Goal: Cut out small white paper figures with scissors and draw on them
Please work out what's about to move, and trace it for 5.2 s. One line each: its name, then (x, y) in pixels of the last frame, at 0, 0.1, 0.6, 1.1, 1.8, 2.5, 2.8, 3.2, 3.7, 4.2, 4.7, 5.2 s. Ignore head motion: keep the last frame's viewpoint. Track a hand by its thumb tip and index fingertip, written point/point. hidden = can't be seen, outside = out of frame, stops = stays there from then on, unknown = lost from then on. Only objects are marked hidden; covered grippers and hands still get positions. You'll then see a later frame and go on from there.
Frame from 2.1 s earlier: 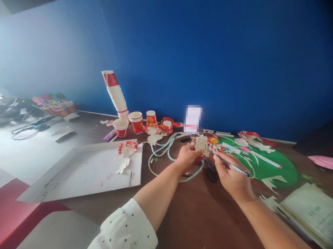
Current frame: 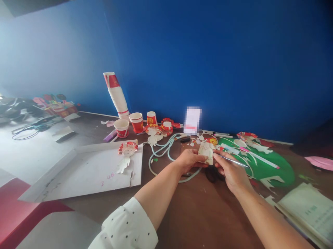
silver pen: (232, 160) (232, 160) (230, 160) (234, 160) (233, 161) (231, 159) (231, 161) (229, 164) stops
left hand: (210, 157)/(208, 155) (211, 158)/(209, 156) (212, 159)/(210, 157) (206, 149)/(210, 154) (211, 154)/(206, 155) (208, 149)/(204, 153) (209, 150)/(204, 154) (209, 153)/(206, 154) stops

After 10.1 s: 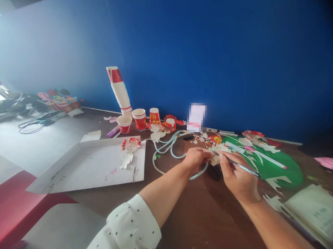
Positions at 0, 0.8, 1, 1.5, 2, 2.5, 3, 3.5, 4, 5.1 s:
silver pen: (237, 164) (236, 164) (236, 164) (238, 164) (242, 163) (239, 163) (241, 162) (244, 162) stops
left hand: (216, 154)/(211, 155) (216, 155)/(211, 155) (215, 154)/(211, 155) (216, 154)/(211, 155) (216, 152)/(210, 154) (217, 153)/(210, 155) (218, 153)/(210, 155) (219, 152)/(210, 155) (220, 152)/(210, 155) (210, 148)/(206, 152)
right hand: (221, 157)/(218, 152) (220, 156)/(217, 153) (220, 156)/(217, 152) (222, 156)/(218, 152) (224, 155)/(219, 152) (223, 155)/(218, 152) (224, 154)/(220, 151) (227, 153)/(222, 150) stops

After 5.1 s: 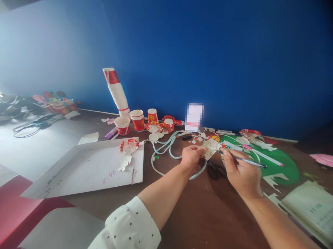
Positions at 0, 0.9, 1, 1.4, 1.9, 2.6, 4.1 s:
silver pen: (243, 160) (240, 159) (240, 159) (240, 160) (237, 161) (235, 161) (232, 160)
right hand: (226, 152)/(221, 150) (224, 153)/(220, 150) (224, 153)/(220, 150) (224, 153)/(220, 150) (221, 154)/(218, 152) (219, 155)/(217, 152) (218, 156)/(215, 154)

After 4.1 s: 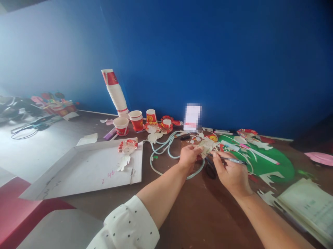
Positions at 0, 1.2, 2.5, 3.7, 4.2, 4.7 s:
white paper figure cutout: (207, 147) (205, 143) (216, 154) (206, 156) stops
silver pen: (229, 159) (234, 163) (241, 156) (243, 159) (239, 158) (238, 158)
left hand: (206, 145)/(201, 150) (204, 143)/(201, 146) (217, 152)/(211, 149) (210, 147)/(207, 150) stops
right hand: (215, 155)/(212, 153) (221, 153)/(217, 146) (219, 150)/(222, 144) (222, 151)/(220, 147) stops

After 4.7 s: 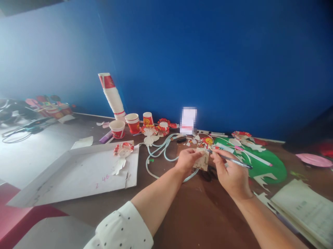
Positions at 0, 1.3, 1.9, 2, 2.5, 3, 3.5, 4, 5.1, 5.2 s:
silver pen: (232, 160) (229, 159) (228, 160) (228, 160) (228, 159) (231, 159) (225, 161) (227, 162) (226, 163) (224, 162)
right hand: (215, 154)/(213, 150) (213, 156)/(211, 152) (213, 156)/(211, 152) (213, 156)/(211, 152) (213, 156)/(211, 152) (217, 152)/(215, 148) (208, 156)/(211, 151) (211, 153)/(216, 150) (212, 156)/(208, 151) (211, 156)/(208, 152)

